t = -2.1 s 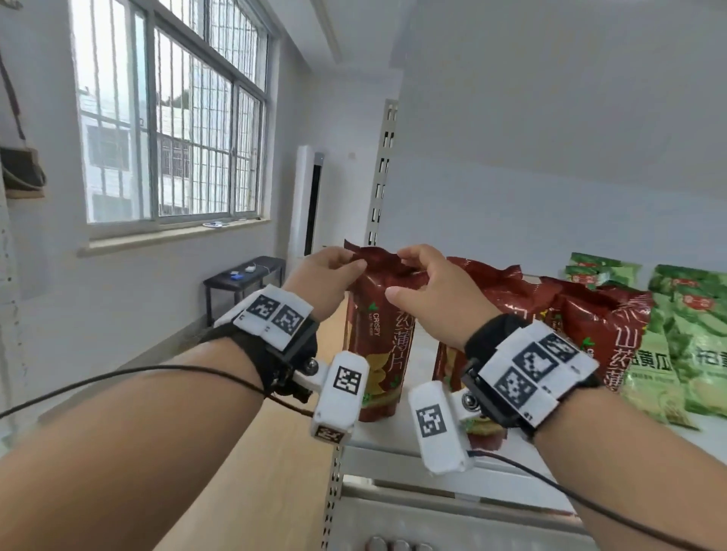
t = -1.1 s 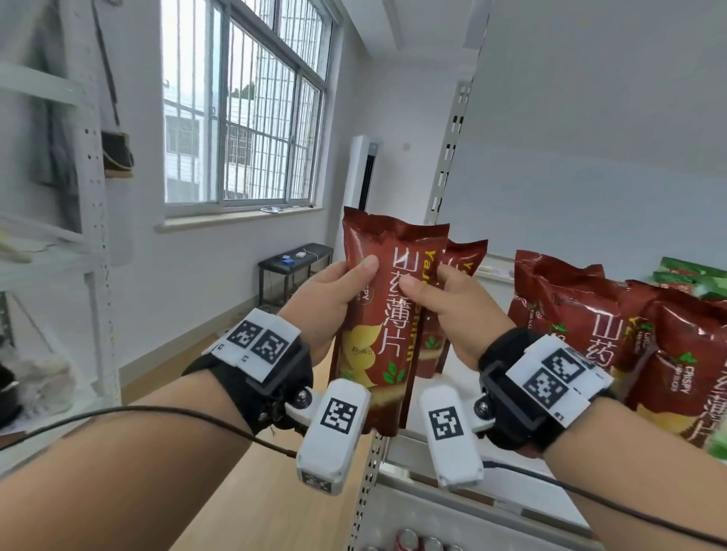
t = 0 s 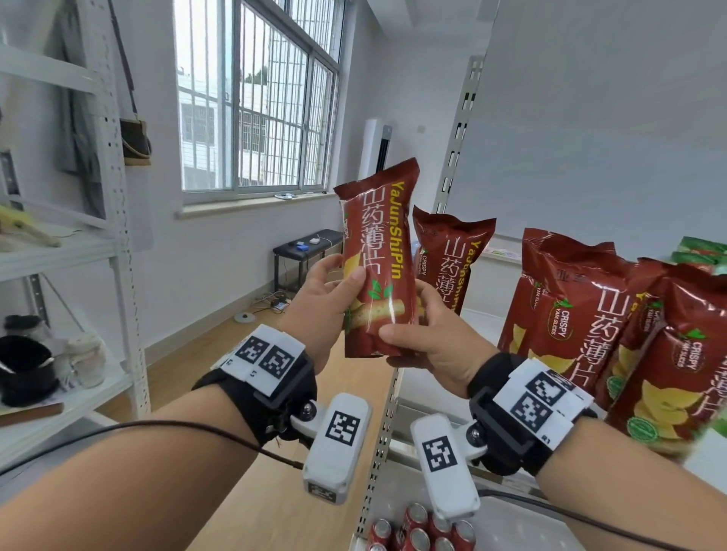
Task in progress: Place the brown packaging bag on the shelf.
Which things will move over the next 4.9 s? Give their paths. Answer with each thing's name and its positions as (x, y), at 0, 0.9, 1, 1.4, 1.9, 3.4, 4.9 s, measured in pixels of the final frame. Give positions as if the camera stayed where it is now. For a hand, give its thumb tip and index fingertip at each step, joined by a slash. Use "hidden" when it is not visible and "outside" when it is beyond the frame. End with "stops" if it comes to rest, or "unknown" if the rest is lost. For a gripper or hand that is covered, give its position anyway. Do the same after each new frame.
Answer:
brown yam chips bag: (379, 261) (375, 266) (372, 263) (379, 276) (391, 286) (416, 300) (371, 266)
left hand: (360, 266)/(348, 251) (372, 266)/(378, 265) (377, 278)/(377, 265) (387, 289)/(384, 272) (389, 274)/(391, 250) (367, 218)/(416, 233) (368, 260)/(354, 240)
right hand: (369, 334)/(389, 281) (378, 340)/(396, 265) (387, 341)/(391, 272) (381, 310)/(401, 276) (403, 282)/(413, 257) (415, 266)/(428, 254) (428, 256)/(460, 251)

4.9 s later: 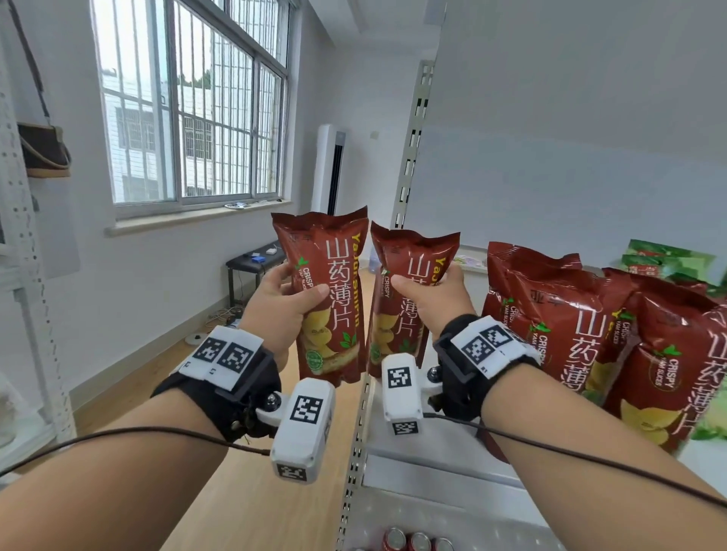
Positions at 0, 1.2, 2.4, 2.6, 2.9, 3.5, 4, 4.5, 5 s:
brown yam chips bag: (327, 295) (442, 307) stops
brown yam chips bag: (407, 298) (416, 331) (367, 306) (333, 301) (328, 310) (315, 285) (355, 303) (393, 327) (404, 335)
left hand: (324, 285)/(307, 262) (400, 248)/(400, 246) (367, 316)/(349, 296) (331, 292)/(315, 291) (296, 284)/(305, 302) (300, 285)/(313, 297) (356, 311)/(363, 295) (382, 269)/(388, 252) (363, 270)/(381, 259)
right hand: (390, 276)/(424, 267) (440, 251)/(434, 255) (372, 305)/(386, 298) (354, 351)/(362, 295) (339, 375)/(347, 285) (341, 331)/(351, 283) (357, 315)/(381, 280) (389, 310)/(422, 263) (448, 264)/(432, 268)

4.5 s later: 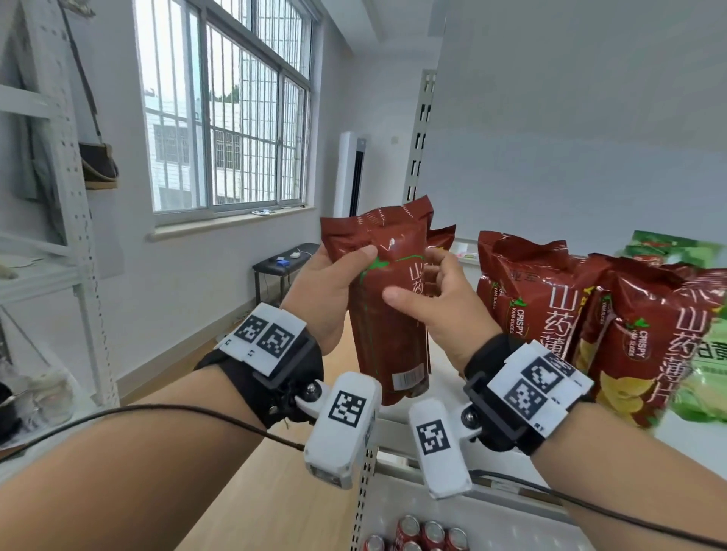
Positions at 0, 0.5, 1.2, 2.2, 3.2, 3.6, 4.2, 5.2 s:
brown yam chips bag: (386, 301) (398, 309) (419, 315) (422, 316) (529, 308) stops
brown yam chips bag: (543, 312) (543, 312) (543, 312) (526, 337) (550, 367) (551, 342) (519, 280) (552, 260)
left hand: (375, 251)/(381, 238) (361, 254)/(379, 246) (395, 287)/(401, 250) (439, 297)/(392, 261) (540, 299)/(537, 291) (584, 366)/(535, 317) (564, 321)/(494, 282) (605, 308)/(544, 275)
right hand: (382, 286)/(412, 248) (432, 247)/(416, 248) (410, 286)/(426, 253) (555, 289)/(591, 270) (578, 319)/(556, 298) (588, 301)/(586, 281) (594, 338)/(574, 300) (620, 312)/(607, 273)

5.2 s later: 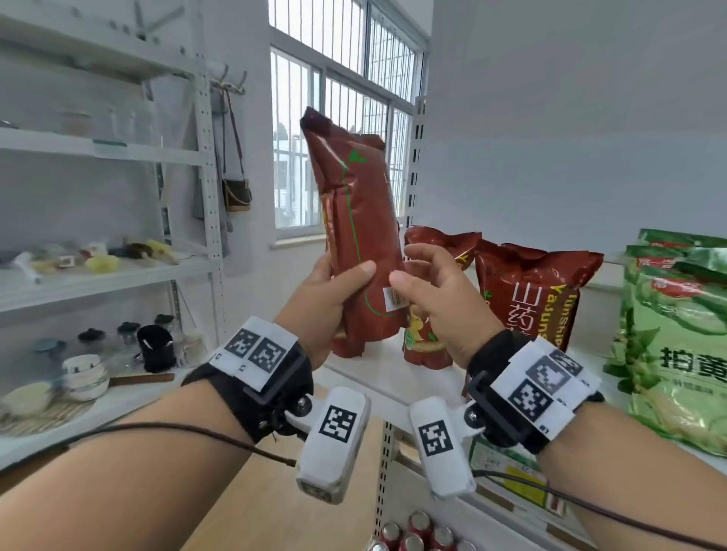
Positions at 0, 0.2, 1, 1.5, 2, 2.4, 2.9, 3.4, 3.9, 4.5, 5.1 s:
brown yam chips bag: (359, 233) (396, 260) (385, 304) (390, 317) (389, 323) (390, 329) (393, 326) (418, 314) (427, 291) (424, 290) (440, 262)
brown yam chips bag: (437, 284) (437, 284) (437, 284) (437, 284) (437, 284) (437, 284) (440, 293) (474, 299) (491, 301) (480, 295) (458, 338)
left hand: (374, 264)/(369, 247) (386, 303)/(400, 270) (375, 263)/(378, 244) (347, 240)/(382, 248) (381, 339)/(384, 303) (402, 337)/(384, 309) (416, 337)/(382, 297) (437, 331)/(396, 278) (449, 309)/(396, 268) (431, 268)/(407, 259) (423, 255)/(439, 263)
right hand: (388, 268)/(400, 243) (393, 275)/(411, 240) (406, 252)/(411, 242) (432, 245)/(417, 256) (435, 282)/(427, 281) (448, 324)/(484, 300) (428, 311)/(464, 293) (454, 311)/(482, 304) (471, 314)/(509, 291) (459, 320)/(486, 285) (490, 252)/(474, 265)

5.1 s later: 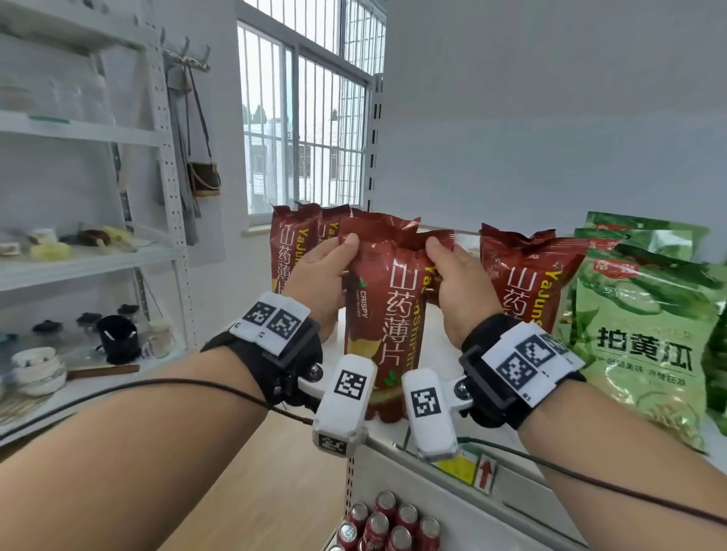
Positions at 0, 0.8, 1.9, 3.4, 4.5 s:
brown yam chips bag: (386, 322) (321, 292) (222, 245) (311, 291) (354, 294)
left hand: (357, 237)/(374, 246) (310, 268)/(316, 265) (202, 245)/(230, 254) (295, 255)/(308, 250) (313, 304)/(337, 258)
right hand: (425, 234)/(408, 247) (329, 300)/(340, 277) (263, 251)/(247, 236) (323, 242)/(352, 220) (351, 268)/(378, 245)

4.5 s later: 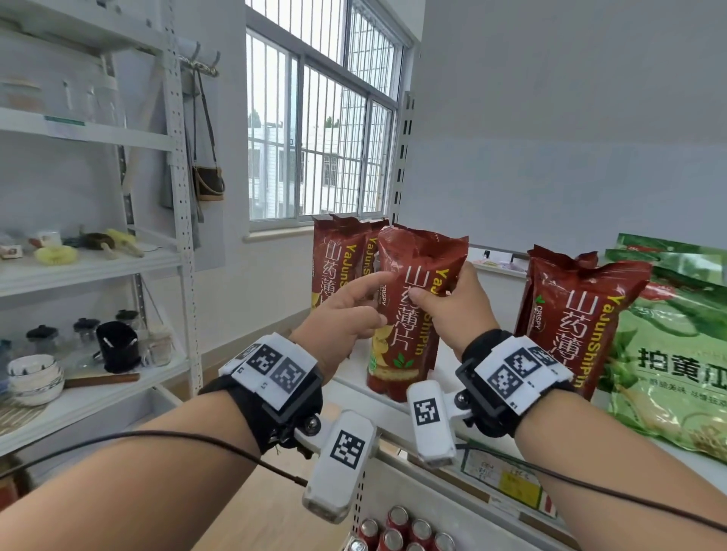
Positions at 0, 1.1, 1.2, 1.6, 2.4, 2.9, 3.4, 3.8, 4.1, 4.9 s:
brown yam chips bag: (579, 327) (579, 327) (580, 345) (573, 362) (591, 330) (613, 320) (682, 311) (708, 306) (682, 331) outside
left hand: (382, 324)/(403, 277) (506, 308)/(521, 279) (516, 305)/(524, 273) (552, 276)/(548, 274) (558, 337)/(544, 323) (579, 310)/(540, 300) (616, 304)/(582, 295) (653, 322)/(624, 305) (697, 389)/(648, 345) (677, 326)/(692, 315)
right hand: (406, 286)/(432, 263) (607, 255)/(675, 243) (589, 273)/(612, 270) (584, 288)/(582, 287) (595, 316)/(605, 300) (634, 338)/(609, 306) (678, 370)/(679, 308) outside/(700, 312) (670, 387)/(641, 345) (712, 349)/(714, 328)

